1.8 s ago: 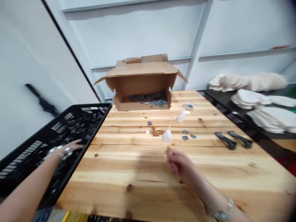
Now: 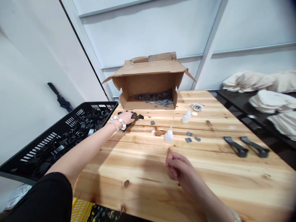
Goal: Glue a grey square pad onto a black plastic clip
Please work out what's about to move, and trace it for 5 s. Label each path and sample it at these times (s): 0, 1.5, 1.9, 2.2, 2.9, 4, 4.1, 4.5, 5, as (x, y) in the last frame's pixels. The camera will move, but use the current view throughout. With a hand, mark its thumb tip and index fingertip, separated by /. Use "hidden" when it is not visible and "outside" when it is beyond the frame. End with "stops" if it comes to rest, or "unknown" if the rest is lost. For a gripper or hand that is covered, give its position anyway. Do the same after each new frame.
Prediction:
left hand: (136, 119)/(134, 117) (155, 125)/(154, 122) (155, 127)/(153, 122) (150, 140)/(152, 131) outside unknown
right hand: (167, 160)/(169, 166) (165, 156)/(160, 159) (163, 157)/(164, 163) (171, 155)/(175, 162) outside outside outside (178, 196)/(186, 220) (160, 141)/(163, 153)

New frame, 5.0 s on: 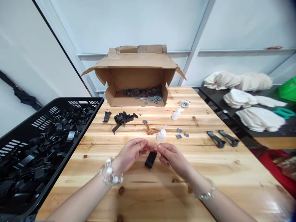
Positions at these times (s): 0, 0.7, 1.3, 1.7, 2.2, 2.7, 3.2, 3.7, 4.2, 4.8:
black plastic clip: (151, 160) (151, 160) (151, 160) (151, 160) (151, 160) (151, 160) (151, 160) (151, 160) (152, 157) (150, 153)
grey square pad: (145, 121) (145, 121) (145, 121) (145, 121) (145, 121) (145, 121) (145, 120) (144, 133) (143, 139) (143, 147)
white glue bottle with long nozzle: (161, 135) (161, 135) (161, 135) (161, 135) (161, 135) (161, 135) (162, 135) (169, 133) (172, 133) (176, 130)
left hand: (148, 140)/(151, 145) (147, 143)/(146, 149) (119, 128)/(151, 133) (115, 132)/(149, 131) (145, 143)/(144, 147) (147, 142)/(144, 146) (148, 122)/(149, 119) (147, 130)/(147, 129) (152, 157)/(151, 152) (149, 157)/(150, 158)
right hand: (156, 143)/(159, 155) (163, 141)/(151, 143) (192, 134)/(154, 138) (207, 153)/(155, 137) (163, 146)/(159, 147) (174, 135)/(173, 138) (159, 139)/(159, 135) (165, 134)/(166, 134) (169, 134)/(169, 137) (176, 129)/(175, 129)

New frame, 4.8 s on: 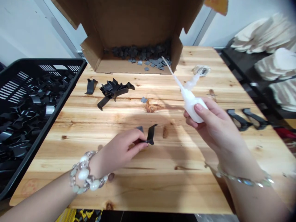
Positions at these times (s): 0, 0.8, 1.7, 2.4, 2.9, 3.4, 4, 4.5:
black plastic clip: (148, 138) (149, 144) (151, 146) stops
grey square pad: (140, 129) (140, 129) (140, 129) (140, 129) (140, 129) (139, 130) (142, 133) (150, 151)
white glue bottle with long nozzle: (194, 107) (222, 108) (203, 118) (208, 118) (210, 121) (201, 105) (169, 112) (171, 115)
left hand: (147, 144)/(148, 145) (142, 147)/(136, 149) (146, 151)/(146, 144) (147, 152)/(147, 144) (147, 152)/(146, 144) (141, 137)/(140, 130) (140, 133)/(140, 134) (143, 148)/(148, 150)
right hand: (194, 106)/(191, 105) (215, 101)/(219, 105) (193, 117)/(196, 112) (197, 117)/(199, 113) (197, 118)/(201, 117) (206, 100)/(206, 102) (169, 119)/(176, 111) (166, 120)/(166, 115)

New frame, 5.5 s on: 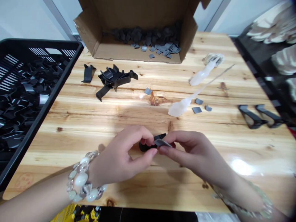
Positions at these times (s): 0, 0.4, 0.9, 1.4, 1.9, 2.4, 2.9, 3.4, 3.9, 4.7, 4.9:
black plastic clip: (151, 142) (151, 142) (151, 142) (151, 142) (151, 142) (158, 142) stops
grey square pad: (162, 144) (161, 151) (161, 150) (160, 148) (159, 145) (170, 131) (164, 142) (163, 142) stops
left hand: (152, 149)/(154, 147) (149, 147)/(156, 147) (147, 146)/(153, 151) (152, 151)/(155, 150) (151, 150)/(158, 160) (155, 151)/(158, 138) stops
right hand: (160, 149)/(158, 153) (164, 147)/(158, 145) (167, 150)/(164, 139) (162, 149)/(166, 141) (160, 150)/(159, 142) (170, 130)/(168, 128) (164, 138)/(166, 141) (163, 140)/(163, 141) (162, 140)/(162, 138) (160, 139)/(161, 139) (162, 138)/(161, 136)

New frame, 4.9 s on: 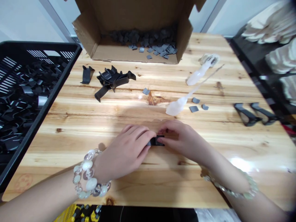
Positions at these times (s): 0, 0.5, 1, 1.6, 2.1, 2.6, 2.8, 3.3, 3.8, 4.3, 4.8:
black plastic clip: (155, 141) (155, 141) (152, 137) (152, 138) (151, 139) (151, 139) (151, 139) (151, 139) (152, 139) (181, 135) (265, 117)
grey square pad: (160, 139) (158, 140) (159, 138) (159, 138) (159, 139) (158, 139) (158, 139) (168, 135) (180, 130) (193, 125) hidden
left hand: (149, 145)/(156, 138) (150, 145)/(156, 138) (151, 145)/(157, 140) (151, 145)/(157, 139) (152, 146)/(155, 140) (151, 145)/(154, 141) (153, 145)/(156, 141) (152, 146)/(158, 139) (153, 146)/(160, 137) (144, 138)/(149, 125) (145, 133)/(150, 126)
right hand: (160, 137)/(159, 135) (161, 144)/(159, 136) (161, 142)/(159, 135) (159, 142)/(161, 136) (157, 143)/(160, 136) (157, 143)/(161, 136) (157, 143)/(161, 136) (157, 143)/(161, 136) (160, 141)/(160, 136) (203, 120)/(193, 120) (233, 95)/(230, 96)

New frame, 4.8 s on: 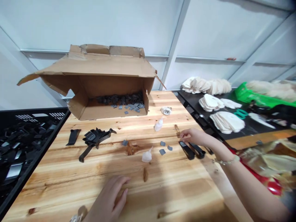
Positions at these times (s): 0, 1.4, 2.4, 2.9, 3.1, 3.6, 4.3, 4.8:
white glue bottle with long nozzle: (147, 156) (147, 156) (146, 157) (140, 153) (117, 178) outside (119, 173) (126, 168)
white glue bottle: (159, 125) hidden (159, 118) stops
left hand: (124, 190)/(129, 180) (121, 191)/(128, 181) (149, 172)/(142, 154) (150, 163)/(142, 146) outside/(112, 154) unknown

